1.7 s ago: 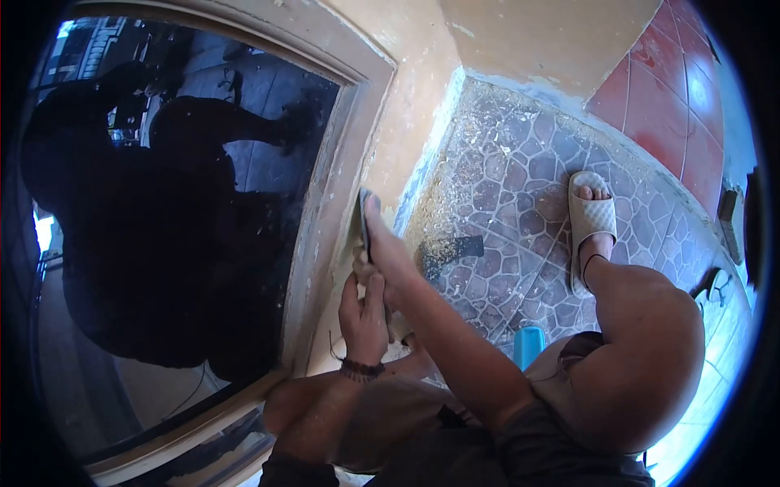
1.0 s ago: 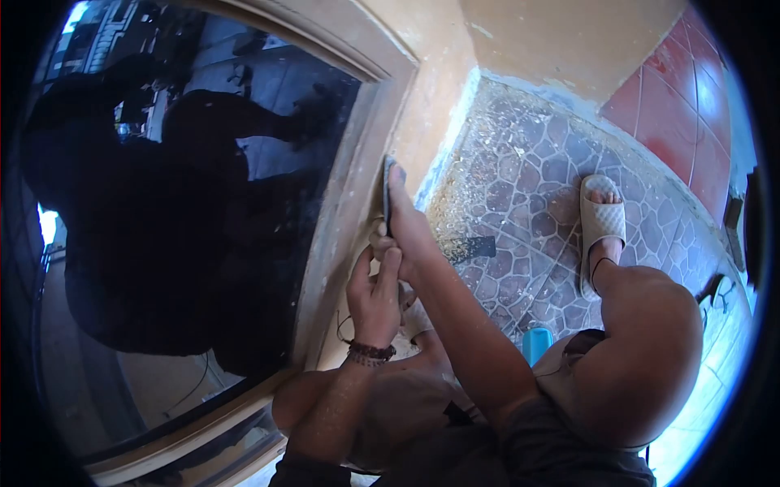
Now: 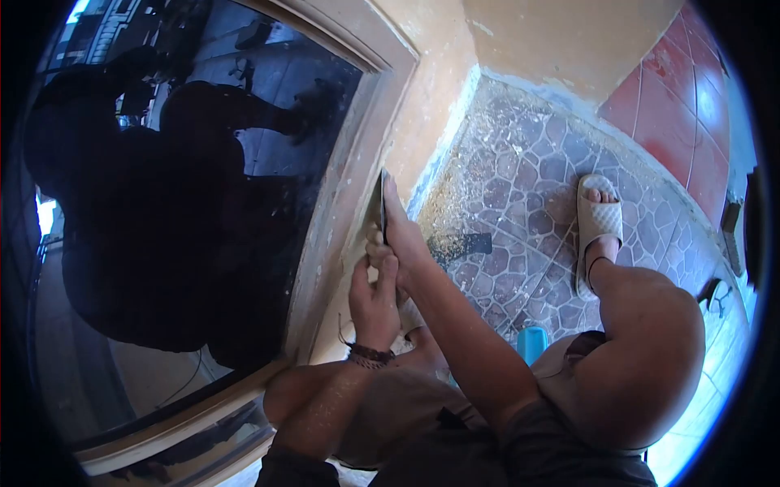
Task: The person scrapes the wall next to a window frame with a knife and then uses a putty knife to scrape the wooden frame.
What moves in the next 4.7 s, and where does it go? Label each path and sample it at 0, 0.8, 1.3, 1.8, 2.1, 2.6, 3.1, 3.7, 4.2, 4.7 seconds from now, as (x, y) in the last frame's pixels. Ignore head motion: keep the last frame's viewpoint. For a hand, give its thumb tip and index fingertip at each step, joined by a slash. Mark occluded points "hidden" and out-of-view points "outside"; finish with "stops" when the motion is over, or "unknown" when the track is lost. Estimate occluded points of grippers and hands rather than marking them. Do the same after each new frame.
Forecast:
putty knife with wooden handle: (384, 222) (383, 219) (388, 212) (389, 208) (389, 206) (391, 214) (387, 218) (384, 240) (382, 262) (395, 232)
left hand: (389, 261)/(382, 256) (390, 259)/(385, 256) (393, 249)/(390, 246) (394, 251)/(388, 243) (396, 248)/(393, 243) (391, 252)/(392, 251) (390, 262)/(389, 255) (390, 288)/(386, 279) (394, 298)/(391, 292) (381, 287)/(378, 284)
right hand: (391, 185)/(380, 227) (394, 178)/(379, 219) (397, 167)/(382, 208) (398, 164)/(382, 203) (398, 165)/(384, 206) (397, 172)/(385, 215) (395, 177)/(385, 221) (386, 203)/(383, 246) (379, 228)/(383, 267) (382, 228)/(396, 245)

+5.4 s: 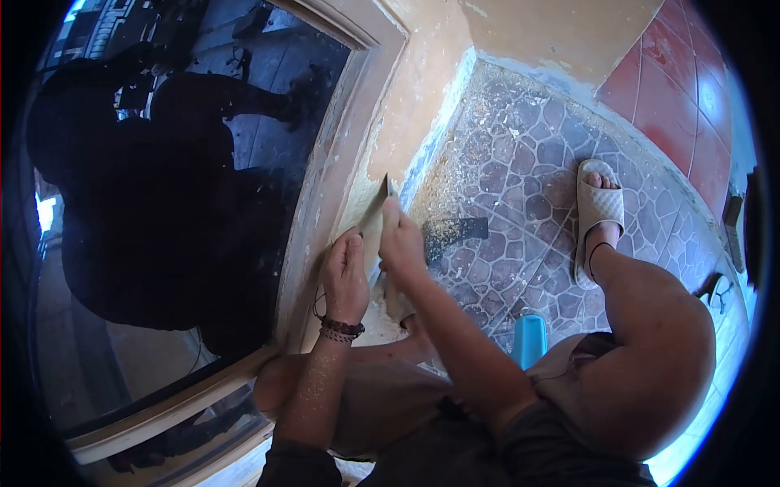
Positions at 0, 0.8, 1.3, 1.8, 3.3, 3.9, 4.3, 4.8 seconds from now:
putty knife with wooden handle: (389, 207) (388, 205) (391, 203) (391, 203) (371, 210) (387, 192) (388, 183) (394, 178)
right hand: (386, 208)/(384, 214) (389, 195)/(380, 224) (392, 193)/(384, 227) (386, 201)/(388, 220) (366, 214)/(367, 222) (385, 183)/(378, 210) (381, 176)/(386, 202) (394, 170)/(389, 198)

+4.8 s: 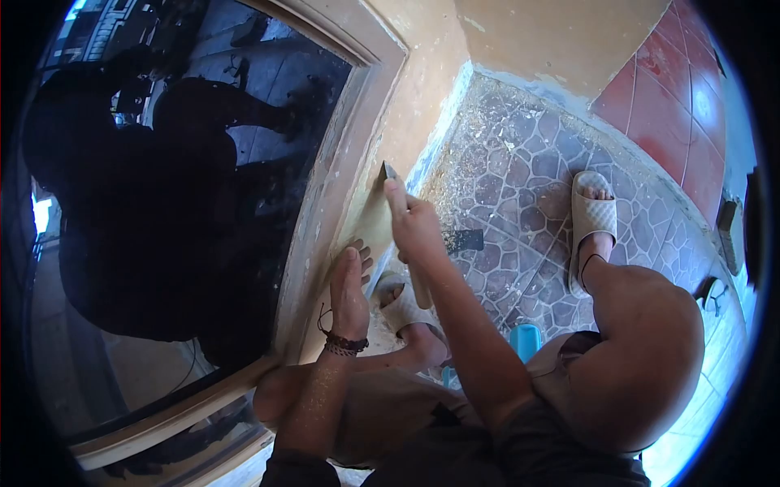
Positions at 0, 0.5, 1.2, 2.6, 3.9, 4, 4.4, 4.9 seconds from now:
putty knife with wooden handle: (392, 192) (409, 158) (404, 207) (381, 226) (387, 252) stops
left hand: (349, 252)/(361, 243) (351, 250)/(364, 241) (352, 251)/(367, 246) (365, 252)/(389, 260) (367, 258)/(363, 253) (371, 258)/(367, 253) (373, 258)/(370, 253) (376, 263)/(373, 258)
right hand: (392, 185)/(387, 212) (408, 147)/(401, 189) (396, 208)/(403, 201) (379, 215)/(381, 235) (367, 261)/(383, 254) (369, 261)/(382, 258) (376, 262)/(381, 263) (374, 263)/(382, 265)

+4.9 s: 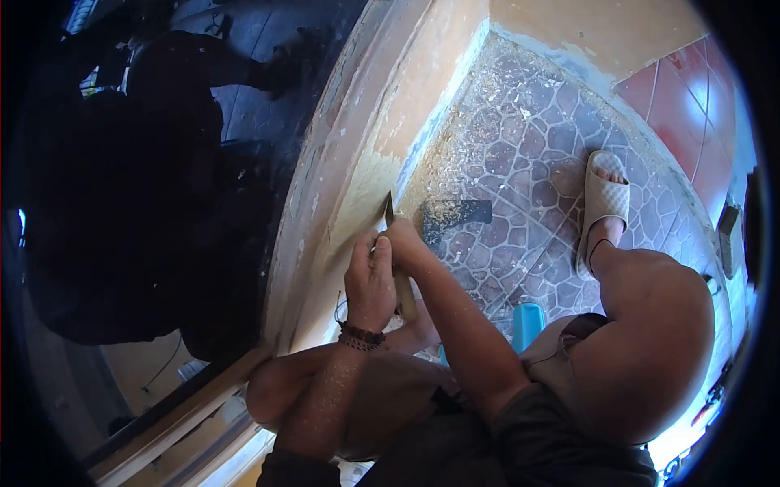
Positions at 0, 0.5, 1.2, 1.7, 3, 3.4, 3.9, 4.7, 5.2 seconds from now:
left hand: (382, 241)/(376, 233) (383, 244)/(378, 243) (379, 248)/(408, 263) (375, 251)/(394, 255) (381, 245)/(397, 249) (386, 242)/(395, 243) (386, 251)/(397, 245) stops
right hand: (374, 236)/(383, 239) (383, 239)/(379, 235) (381, 237)/(378, 222) (381, 241)/(379, 236) (383, 241)/(385, 239) (384, 245)/(387, 243) (383, 235)/(387, 234) (383, 244)/(385, 248) (380, 241)/(384, 243)

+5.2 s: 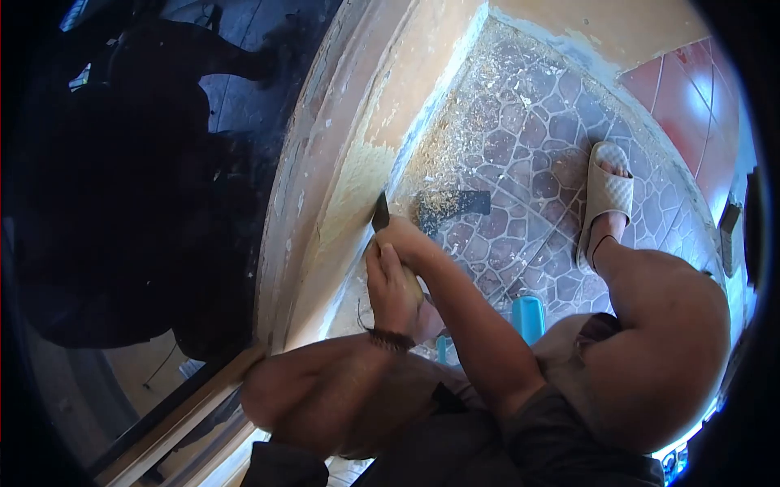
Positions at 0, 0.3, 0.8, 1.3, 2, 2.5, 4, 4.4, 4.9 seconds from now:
putty knife with wooden handle: (381, 219) (385, 216) (390, 207) (392, 202) (399, 218) (444, 297) (386, 219) (386, 218) (395, 219)
left hand: (380, 239)/(396, 242) (386, 240)/(391, 233) (401, 235)/(400, 227) (408, 243)/(395, 230) (417, 263)/(396, 248) (428, 270)/(423, 268) (401, 239)/(395, 219) (404, 235)/(395, 218) (422, 230)/(407, 214)
right hand: (374, 234)/(379, 236) (381, 228)/(383, 229) (384, 223)/(385, 225) (383, 232)/(386, 228) (385, 229)/(384, 244) (431, 279)/(436, 290) (397, 244)/(382, 227) (399, 244)/(383, 235) (416, 248)/(399, 234)

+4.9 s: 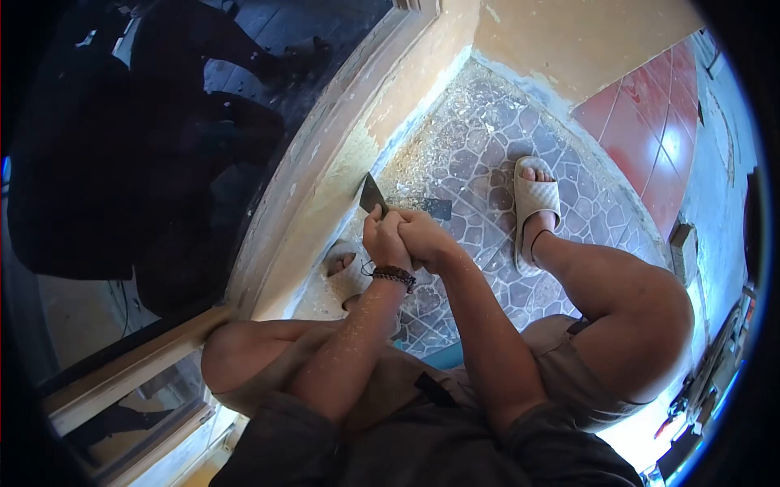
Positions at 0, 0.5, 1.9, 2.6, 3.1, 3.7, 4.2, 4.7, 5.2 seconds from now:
putty knife with wooden handle: (374, 201) (371, 200) (350, 227) (356, 218) (364, 213) (355, 219) (359, 221) (342, 229) (354, 218)
left hand: (395, 213)/(383, 203) (381, 212)/(381, 206) (360, 242)/(355, 228) (373, 230)/(363, 218) (382, 225)/(374, 214) (370, 232)/(366, 223) (369, 232)/(367, 227) (357, 241)/(359, 232) (366, 240)/(364, 224)
right hand: (392, 222)/(376, 213) (381, 223)/(366, 218) (360, 250)/(346, 240) (367, 240)/(355, 235) (379, 235)/(363, 228) (369, 243)/(353, 237) (375, 247)/(359, 245) (357, 259)/(337, 250) (366, 248)/(352, 239)

